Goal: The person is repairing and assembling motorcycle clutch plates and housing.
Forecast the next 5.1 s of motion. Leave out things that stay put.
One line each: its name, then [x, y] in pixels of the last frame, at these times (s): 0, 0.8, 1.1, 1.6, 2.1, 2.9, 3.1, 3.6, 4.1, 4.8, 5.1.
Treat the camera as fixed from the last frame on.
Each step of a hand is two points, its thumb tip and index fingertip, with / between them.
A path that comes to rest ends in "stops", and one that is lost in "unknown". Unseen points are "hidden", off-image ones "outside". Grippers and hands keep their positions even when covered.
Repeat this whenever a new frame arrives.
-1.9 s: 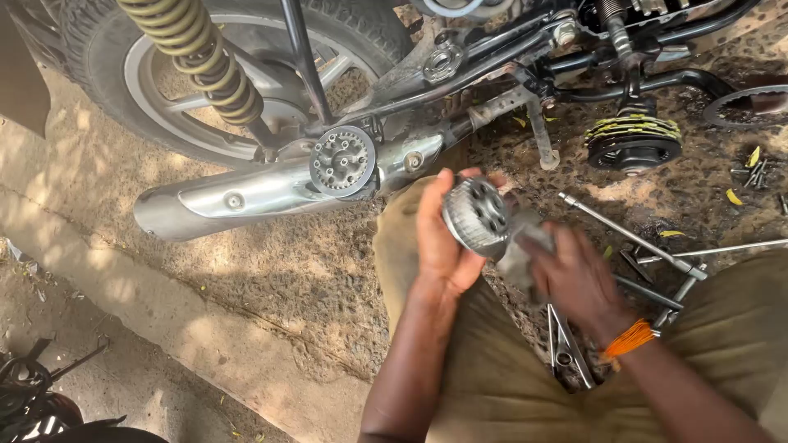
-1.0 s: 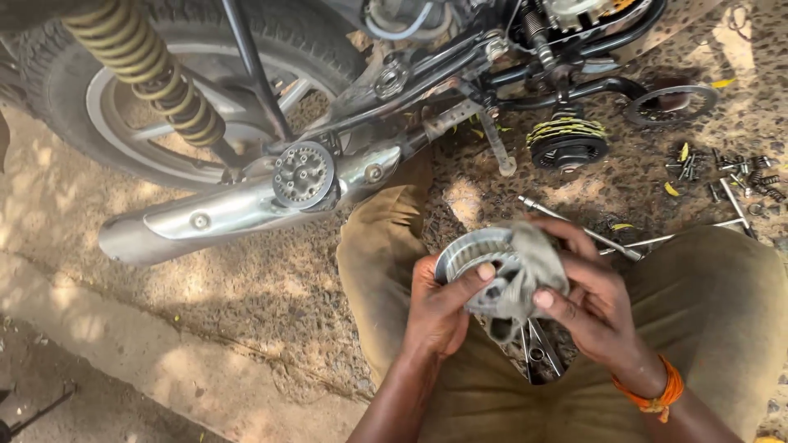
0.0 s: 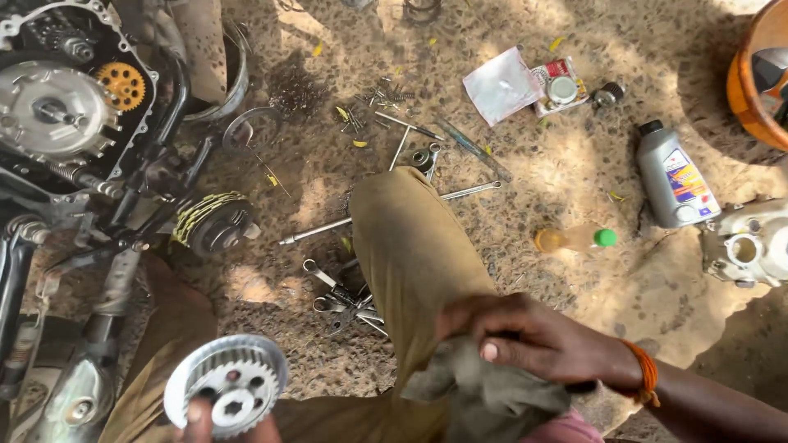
silver toothed clutch hub: [257, 400] [294, 387] [295, 361] [208, 339] [192, 345] [196, 376] [190, 382] [213, 384] [192, 396] [182, 402] [159, 411]
grey cloth rag: [486, 391] [487, 354] stops
flat metal file: [472, 148] [452, 149] [414, 136] [275, 89] [285, 172] [125, 378] [149, 371] [179, 378] [186, 377] [157, 369] [170, 363]
right hand: [496, 306]/[474, 310] [472, 163]/[474, 159] [385, 145]/[388, 139] [315, 68]/[340, 70] [304, 182]/[292, 160] [203, 350]/[155, 341] [228, 349]/[183, 342] [237, 351]/[195, 344] [253, 367]/[217, 347] [235, 369]/[199, 345] [232, 364]/[202, 338]

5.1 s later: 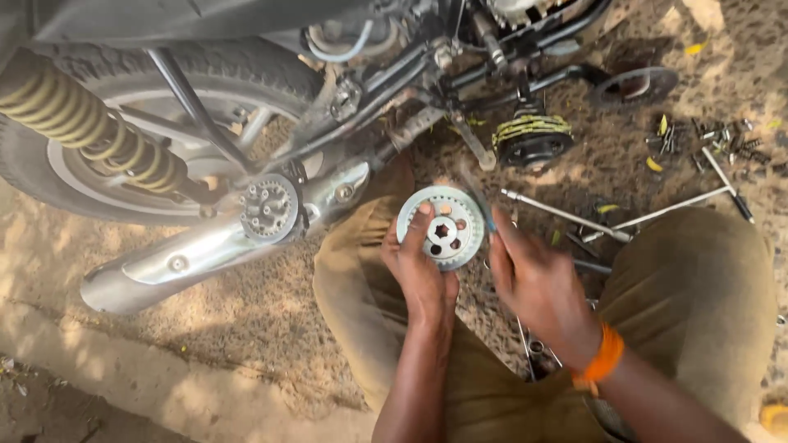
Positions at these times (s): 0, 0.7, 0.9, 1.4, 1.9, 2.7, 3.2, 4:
silver toothed clutch hub: [441, 228] [467, 229] [472, 236] [462, 223] [450, 208] [473, 177] [470, 183] [479, 192]
flat metal file: [481, 206] [492, 185] [512, 219] [489, 183] [504, 242] [519, 179] stops
left hand: [424, 207]/[433, 202] [453, 222]/[465, 203] [466, 214]/[472, 208] [439, 207]/[446, 198] [425, 190]/[438, 180] [459, 162]/[466, 152] [453, 175]/[456, 144] [430, 174]/[474, 145]
right hand: [494, 244]/[498, 207] [516, 244]/[512, 196] [525, 264]/[526, 221] [513, 251]/[509, 200] [516, 272]/[519, 222] [534, 222]/[533, 176] [531, 227]/[533, 185] [523, 222]/[527, 167]

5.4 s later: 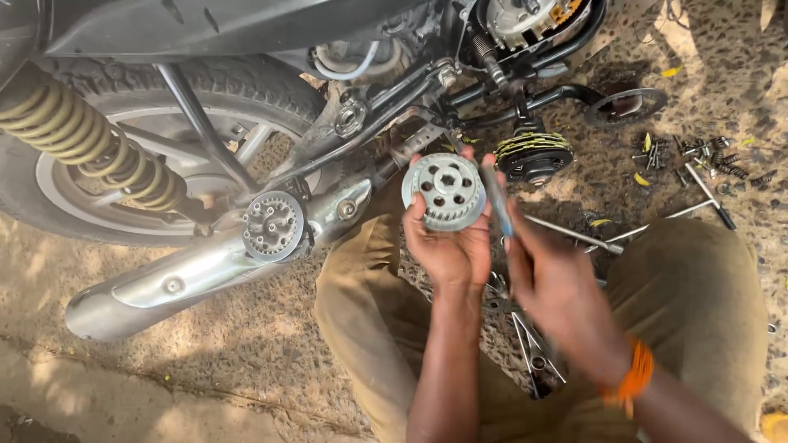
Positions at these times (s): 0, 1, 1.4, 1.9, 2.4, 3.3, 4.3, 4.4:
silver toothed clutch hub: [443, 192] [460, 197] [473, 197] [471, 208] [465, 189] [463, 196] [458, 195] [454, 199]
flat metal file: [499, 207] [503, 214] [499, 152] [513, 205] [529, 203] [517, 237] [494, 156] [506, 224]
left hand: [419, 196]/[427, 153] [426, 185]/[439, 151] [450, 183]/[463, 160] [450, 201]/[483, 160] [447, 197]/[474, 154] [446, 214]/[451, 149] [446, 211]/[448, 150] [440, 214]/[448, 148]
right hand: [511, 250]/[511, 207] [509, 240]/[509, 187] [519, 204]/[512, 153] [522, 238]/[525, 189] [535, 257]/[539, 209] [525, 269]/[534, 218] [514, 230]/[520, 173] [511, 247]/[519, 193]

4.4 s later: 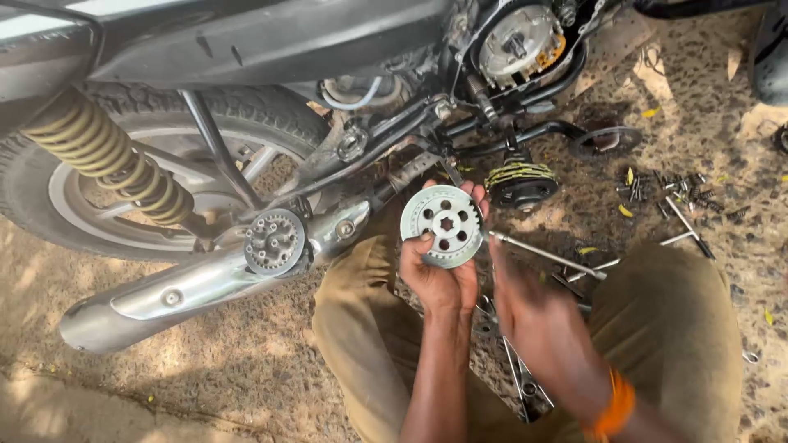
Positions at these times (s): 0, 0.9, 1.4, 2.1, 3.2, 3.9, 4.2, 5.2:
flat metal file: [490, 246] [491, 216] [477, 193] [489, 193] [475, 194] [462, 183] [481, 227] [485, 208]
left hand: [429, 239]/[435, 180] [441, 234]/[428, 186] [433, 232]/[458, 192] [430, 224]/[445, 190] [430, 225]/[439, 205] [435, 217]/[438, 193] [434, 225]/[441, 188] [438, 217]/[451, 189]
right hand: [496, 268]/[500, 218] [501, 258]/[501, 214] [494, 276]/[494, 225] [502, 250]/[505, 200] [492, 254]/[490, 205] [495, 228]/[479, 182] [494, 269]/[497, 226] [499, 257]/[500, 214]

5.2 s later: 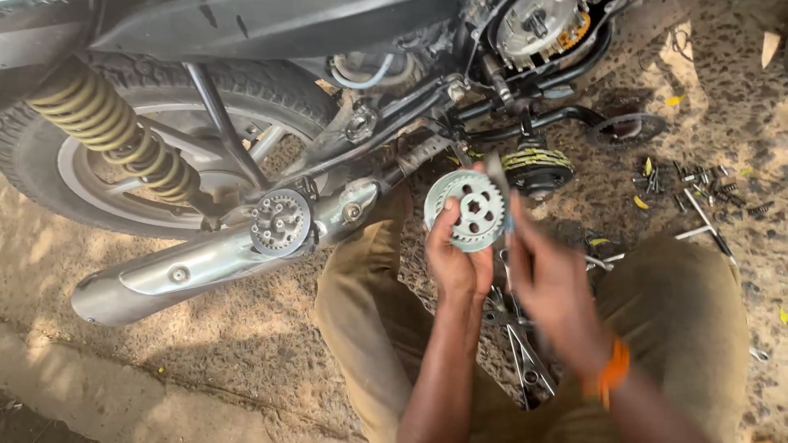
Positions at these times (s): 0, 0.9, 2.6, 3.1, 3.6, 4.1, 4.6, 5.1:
silver toothed clutch hub: [465, 210] [471, 209] [476, 216] [492, 239] [499, 256] [540, 349] [521, 307] [582, 298]
grey cloth rag: hidden hidden hidden hidden hidden [663, 370] [639, 406] [649, 415]
flat metal file: [501, 193] [480, 163] hidden [787, 438] stops
left hand: [451, 202]/[464, 173] [448, 194]/[461, 183] [444, 220]/[452, 188] [485, 245]/[483, 211] [500, 273]/[496, 247] [563, 382]/[576, 368] [495, 299]/[504, 285] [564, 359]/[520, 267]
right hand: [512, 245]/[515, 201] [509, 205]/[491, 160] [755, 345]/[760, 333] unknown

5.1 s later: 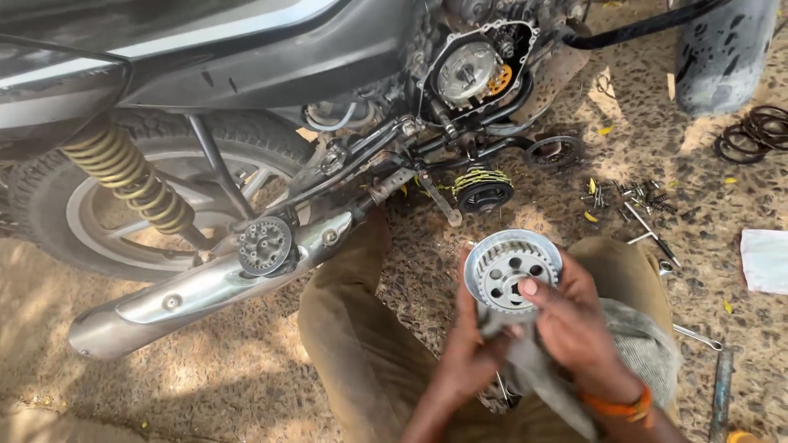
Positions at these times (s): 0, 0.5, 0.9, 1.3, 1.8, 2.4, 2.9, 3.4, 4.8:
silver toothed clutch hub: [513, 272] [528, 284] [529, 320] [539, 310] [520, 311] [552, 271] [547, 299] [533, 319] [544, 253]
grey cloth rag: [579, 363] [431, 302] [492, 301] [494, 298] [452, 285] [501, 304] [480, 270] [486, 288] [495, 310]
left hand: [509, 329]/[462, 254] [405, 296]/[401, 286] [503, 315]/[497, 297] [492, 293]/[494, 283] [466, 281]/[463, 286] [511, 291]/[510, 282] [506, 275]/[516, 265] [509, 285]/[507, 290] [532, 306]/[529, 290]
right hand: [525, 284]/[517, 254] [537, 298]/[529, 276] [509, 339]/[515, 318] [547, 307]/[539, 285] [516, 315]/[517, 273] [604, 258]/[598, 241] [551, 283]/[566, 247] [561, 282]/[545, 263] [597, 222]/[578, 222]

